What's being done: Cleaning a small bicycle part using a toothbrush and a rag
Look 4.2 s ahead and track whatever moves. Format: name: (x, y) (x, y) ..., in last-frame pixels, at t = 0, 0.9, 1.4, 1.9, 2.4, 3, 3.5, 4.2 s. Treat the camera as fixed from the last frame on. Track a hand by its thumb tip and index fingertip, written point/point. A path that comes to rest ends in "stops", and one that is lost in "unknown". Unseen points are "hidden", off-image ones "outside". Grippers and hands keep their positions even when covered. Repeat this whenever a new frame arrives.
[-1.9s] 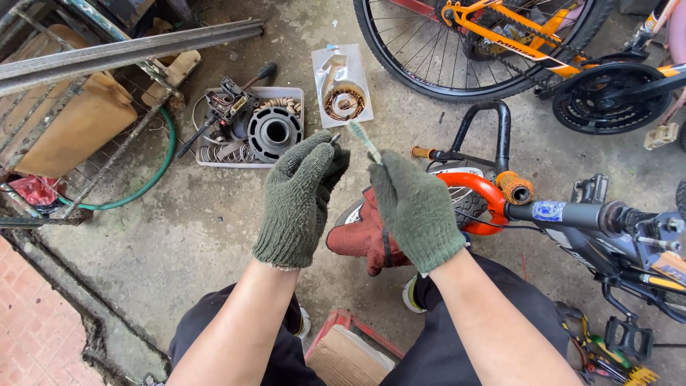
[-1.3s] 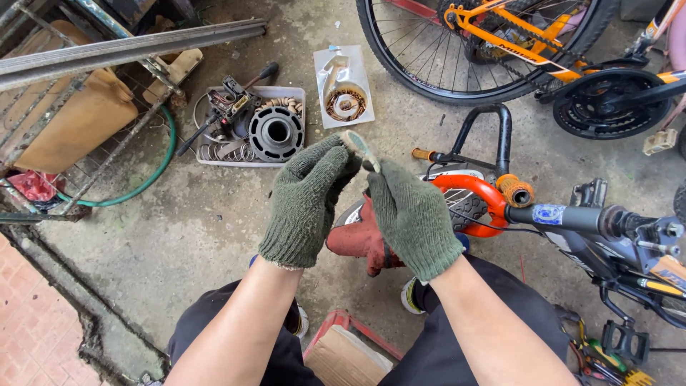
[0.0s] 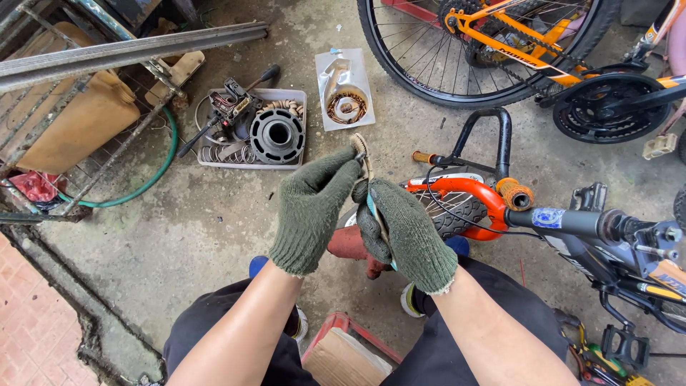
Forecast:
teal and white toothbrush: (372, 200) (368, 203) (383, 203) (386, 202) (389, 204) stops
small metal bolt: (359, 157) (353, 146) (372, 152) (374, 147) (382, 151) (380, 150) (386, 153) (382, 148)
left hand: (355, 167)/(351, 152) (352, 153)/(348, 139) (367, 158)/(364, 143) (370, 157)/(370, 143) (376, 159)/(377, 146) (375, 155)/(375, 145) (374, 163)/(377, 147) (365, 153)/(378, 139)
right hand: (395, 183)/(368, 204) (384, 187)/(358, 205) (388, 207)/(378, 208) (397, 183)/(373, 199) (401, 190)/(377, 197) stops

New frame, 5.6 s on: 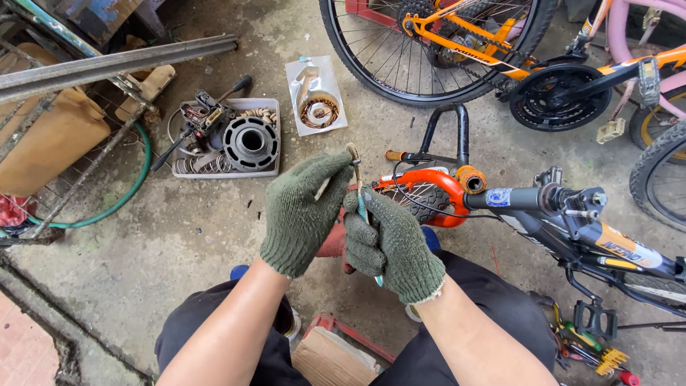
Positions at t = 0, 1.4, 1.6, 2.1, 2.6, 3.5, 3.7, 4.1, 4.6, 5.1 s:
small metal bolt: (355, 162) (351, 151) (347, 148) (355, 161) (346, 147) (349, 154) (348, 153) (348, 160) (338, 144) (349, 160)
left hand: (344, 167)/(353, 162) (340, 160)/(345, 146) (348, 156)/(345, 142) (341, 160)/(351, 154) (346, 154)/(346, 145) (347, 156)/(346, 147) (346, 156)/(344, 146) (338, 172)/(339, 148) (336, 152)/(337, 141) (342, 163)/(342, 150)

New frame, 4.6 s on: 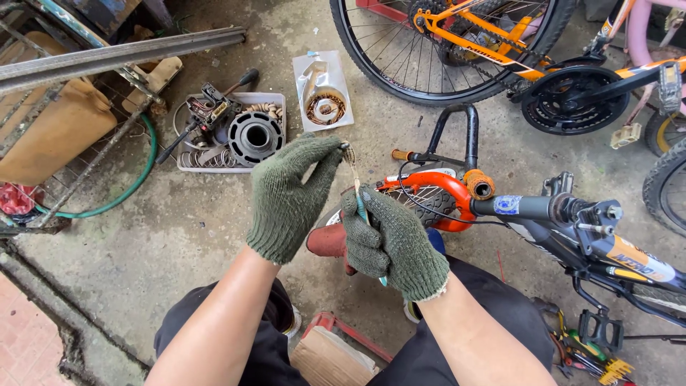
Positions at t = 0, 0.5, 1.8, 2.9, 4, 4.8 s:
small metal bolt: (344, 146) (354, 162) (357, 158) (345, 142) (351, 151) (355, 153)
left hand: (342, 153)/(343, 142) (347, 164)/(348, 152) (347, 164)/(351, 153) (342, 147)/(347, 139) (347, 155)/(349, 144) (353, 158)/(347, 145)

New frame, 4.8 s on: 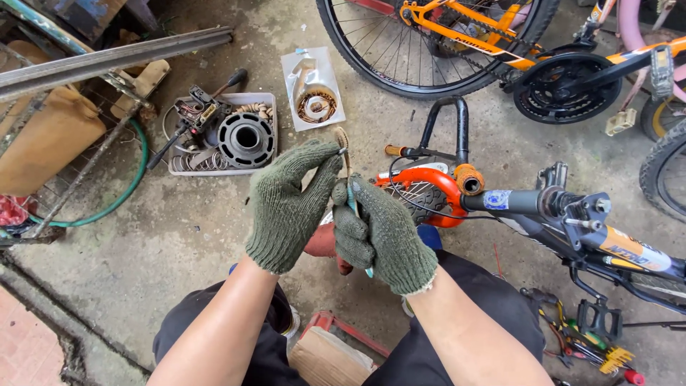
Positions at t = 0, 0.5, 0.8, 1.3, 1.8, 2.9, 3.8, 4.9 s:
teal and white toothbrush: (352, 196) (358, 197) (360, 197) (354, 201) (360, 198) (362, 185) (347, 184) (346, 182)
small metal bolt: (342, 151) (348, 151) (348, 151) (338, 146) (347, 139) (347, 133) (331, 129) (333, 133)
left hand: (340, 157)/(333, 144) (339, 162)/(336, 144) (340, 157)/(341, 144) (331, 156)/(332, 140) (341, 142)/(335, 129) (338, 135)/(343, 128) (329, 135)/(326, 129) (322, 129)/(328, 126)
right hand: (364, 181)/(340, 193) (368, 181)/(348, 196) (368, 181)/(347, 197) (366, 184)/(346, 198) (368, 184)/(349, 196) (376, 179)/(352, 183) (356, 167)/(337, 184) (354, 166)/(333, 181)

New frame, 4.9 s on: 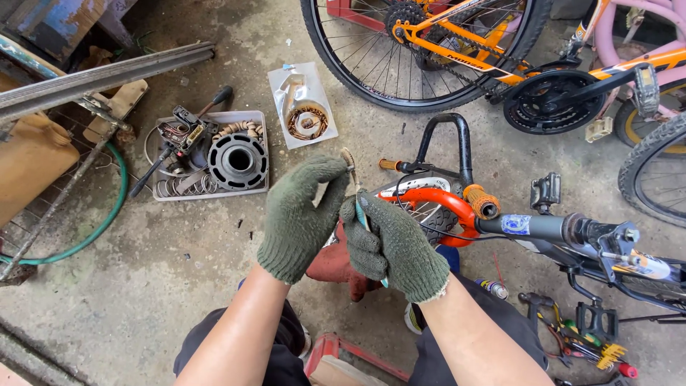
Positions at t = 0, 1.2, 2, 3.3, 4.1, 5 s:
small metal bolt: (350, 168) (352, 169) (338, 157) (343, 158) (351, 171) (361, 179)
left hand: (339, 165)/(344, 161) (346, 170)/(348, 166) (334, 159)/(339, 152) (339, 161)/(338, 157) (345, 170)/(346, 166) (352, 176)/(353, 174)

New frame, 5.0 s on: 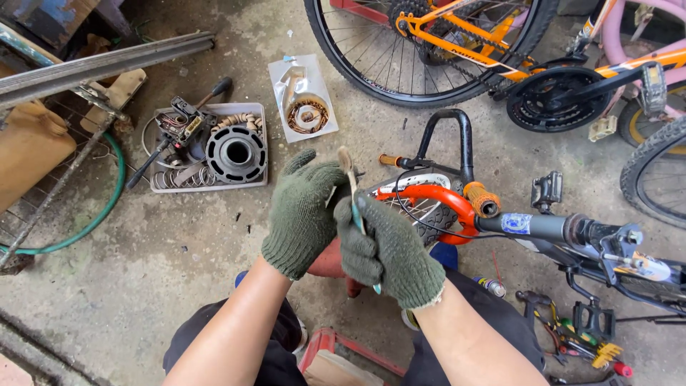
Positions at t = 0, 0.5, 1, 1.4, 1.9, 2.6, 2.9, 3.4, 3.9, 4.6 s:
teal and white toothbrush: (357, 213) (355, 212) (354, 216) (354, 217) (362, 217) (360, 218) (360, 215) (353, 222) (360, 189) (364, 190)
small metal bolt: (359, 175) (345, 159) (338, 159) (338, 157) (357, 174) (352, 174) (350, 169) (334, 154) (333, 155) (338, 166)
left hand: (350, 172)/(350, 169) (345, 166)/(343, 157) (336, 165)/(338, 160) (334, 159)/(335, 153) (352, 177)/(351, 168) (349, 176)/(346, 165) (348, 171)/(347, 162) (336, 162)/(335, 154) (331, 163)/(331, 159) (337, 166)/(342, 149)
right hand: (363, 194)/(343, 215) (363, 194)/(343, 206) (358, 197)/(346, 215) (361, 196)/(347, 214) (369, 194)/(355, 212) (366, 196)/(353, 215) (363, 193)/(353, 212) (358, 199)/(347, 222) (346, 224)/(341, 202) (348, 207)/(357, 186)

